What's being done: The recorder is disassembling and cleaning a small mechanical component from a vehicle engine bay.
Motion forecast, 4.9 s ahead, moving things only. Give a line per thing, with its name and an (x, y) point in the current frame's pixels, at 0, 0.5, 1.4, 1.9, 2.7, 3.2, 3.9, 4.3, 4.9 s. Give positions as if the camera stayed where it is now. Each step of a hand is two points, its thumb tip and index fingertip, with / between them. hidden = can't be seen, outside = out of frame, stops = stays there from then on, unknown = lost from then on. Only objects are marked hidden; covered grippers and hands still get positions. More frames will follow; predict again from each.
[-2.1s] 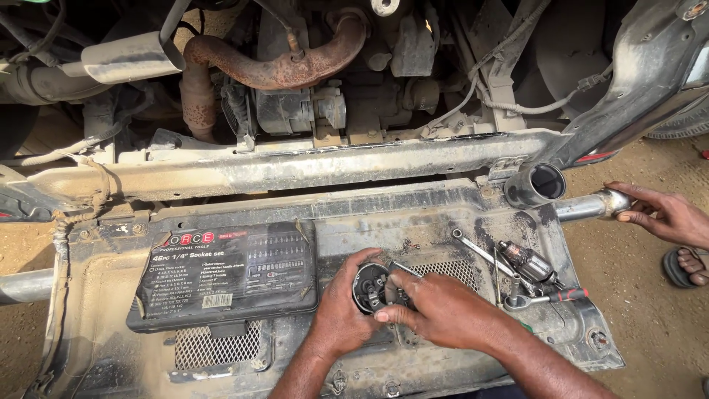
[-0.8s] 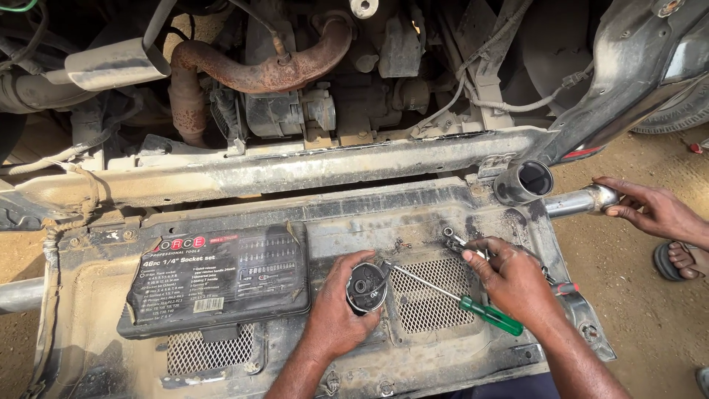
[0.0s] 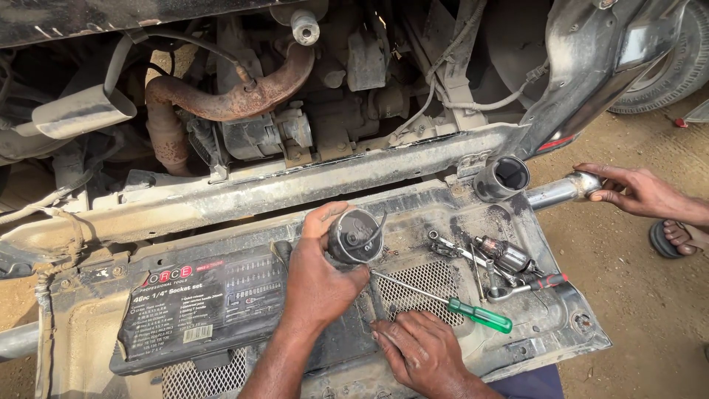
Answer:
round metal motor end cap: (356, 236) (357, 231) (358, 223) (341, 222) (322, 262) (353, 242) (359, 223) (352, 266) (351, 266)
left hand: (369, 263)/(340, 200) (381, 230)/(404, 217) (369, 249)/(356, 199) (330, 219)/(334, 198) (285, 234)/(346, 229) (339, 218)/(357, 215) (373, 244)/(354, 207) (362, 256)/(341, 241) (362, 270)/(345, 271)
right hand: (380, 337)/(379, 325) (382, 332)/(380, 319) (383, 333)/(378, 317) (384, 337)/(379, 319) (383, 340)/(379, 321) (383, 337)/(378, 320) (386, 335)/(380, 317) (385, 339)/(381, 323) (475, 265)/(468, 241)

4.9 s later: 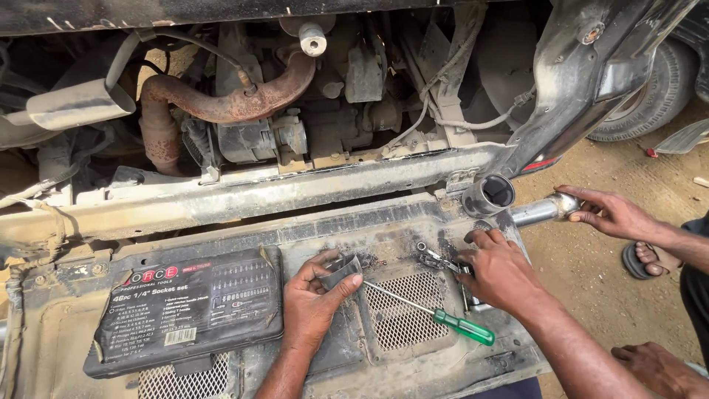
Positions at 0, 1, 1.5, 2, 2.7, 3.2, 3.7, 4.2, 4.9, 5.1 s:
round metal motor end cap: (343, 275) (340, 278) (340, 268) (330, 274) (330, 286) (335, 277) (342, 269) stops
silver ring spanner: (441, 258) (450, 232) (392, 205) (348, 307) (323, 310) (410, 248) (409, 246) (455, 273) stops
left hand: (354, 279)/(337, 279) (350, 279)/(333, 261) (346, 277)/(336, 289) (306, 257)/(337, 269) (306, 260)/(337, 269) (322, 258)/(335, 274) (344, 272)/(345, 273) stops
right hand: (462, 279)/(456, 256) (458, 226)/(458, 221) (413, 226)/(415, 227) (370, 320)/(383, 332) (349, 320)/(356, 325) (436, 255)/(444, 248) (408, 257)/(409, 252) (374, 273)/(373, 262) (371, 264)/(367, 255) (374, 273)/(372, 267)

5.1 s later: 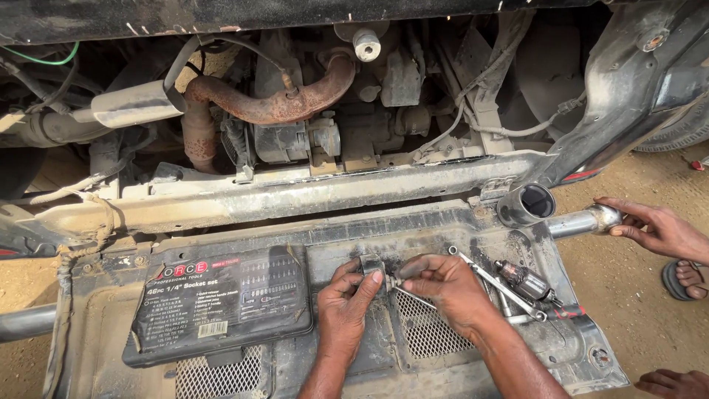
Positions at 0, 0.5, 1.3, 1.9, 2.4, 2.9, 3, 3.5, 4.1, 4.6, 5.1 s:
round metal motor end cap: (374, 274) (375, 274) (374, 273) (376, 275) (376, 274) (370, 275) (361, 273) (356, 272) (361, 274) (370, 273) (452, 280)
terminal bolt with brush wire: hidden hidden hidden hidden hidden (387, 277) (382, 272) (365, 271) (363, 277) hidden hidden
left hand: (377, 277)/(378, 282) (379, 278)/(380, 281) (377, 278)/(379, 282) (378, 278)/(379, 281) (379, 277)/(381, 280) (371, 276)/(376, 280) (354, 268)/(365, 272) (333, 263)/(344, 257) (333, 263)/(344, 256) (340, 262)/(355, 262) (335, 261)/(354, 250)
right hand: (406, 279)/(404, 273) (408, 272)/(405, 274) (404, 279)/(398, 271) (409, 276)/(404, 275) (407, 274)/(399, 277) (402, 276)/(396, 270) (426, 261)/(420, 255) (375, 311)/(376, 297) (374, 268)/(389, 279) (367, 306)/(385, 245) (445, 311)/(466, 263)

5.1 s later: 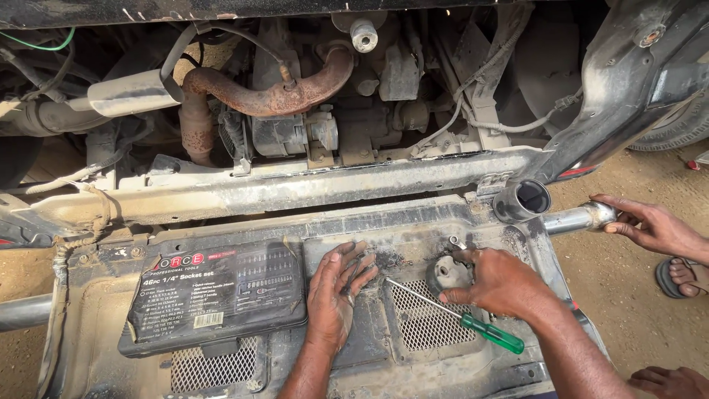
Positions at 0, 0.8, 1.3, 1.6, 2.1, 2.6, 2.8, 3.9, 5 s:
round metal motor end cap: (450, 275) (441, 276) stops
small metal nut: hidden hidden hidden (416, 236) (407, 243) (402, 262) (393, 260) (396, 262) hidden
left hand: (334, 255)/(352, 244) (359, 269)/(365, 248) (380, 282)/(377, 264) (371, 276)/(372, 259) (375, 277)/(374, 262) (372, 277)/(372, 261) (372, 277)/(371, 260) (370, 276)/(369, 260) (353, 262)/(358, 243)
right hand: (442, 305)/(464, 258) (390, 288)/(392, 273) (404, 252)/(414, 249) (420, 243)/(405, 228) (405, 250)/(394, 238) (404, 240)/(394, 246) (401, 241)/(396, 249) (396, 243)/(393, 252) (542, 201)/(460, 206)

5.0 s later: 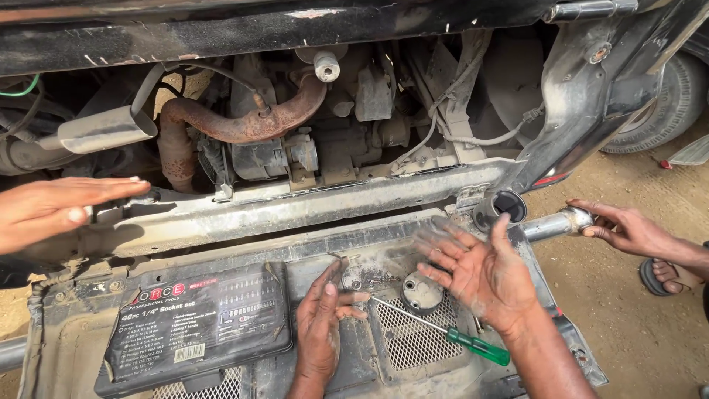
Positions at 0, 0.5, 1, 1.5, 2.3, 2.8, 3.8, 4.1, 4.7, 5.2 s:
motor armature: (497, 286) (497, 286) (491, 278) (495, 264) (495, 290) stops
left hand: (330, 284)/(337, 263) (354, 297)/(356, 292) (346, 290)/(353, 295) (348, 290)/(354, 296) (354, 294)/(361, 290) (353, 296)/(359, 287) (350, 293)/(355, 283) (353, 296)/(361, 288) (354, 300)/(357, 278) (356, 302)/(357, 279)
right hand: (508, 214)/(433, 222) (497, 240)/(505, 233) (489, 300)/(495, 263) (484, 282)/(498, 254) (419, 297)/(418, 275) (406, 309)/(401, 288) (428, 284)/(426, 273) (385, 287)/(392, 265) (393, 310)/(386, 301) (399, 305)/(393, 301)

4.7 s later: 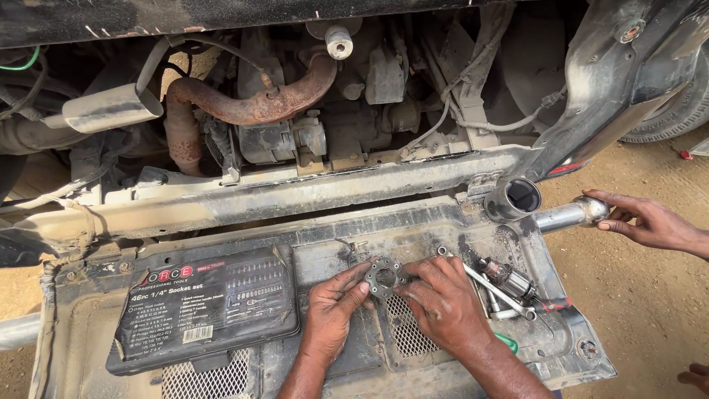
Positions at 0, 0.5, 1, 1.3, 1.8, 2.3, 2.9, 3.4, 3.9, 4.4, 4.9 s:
dark red cloth: hidden (650, 257) (650, 257) (650, 257) (650, 257) (650, 257) (650, 257) (600, 330) (612, 323) (613, 332) (596, 330)
right hand: (407, 299)/(400, 289) (413, 294)/(407, 289) (405, 295)/(405, 287) (598, 220)/(576, 209) (601, 217)/(598, 186) (597, 230)/(582, 190) (592, 234)/(580, 195) (599, 232)/(583, 196) stops

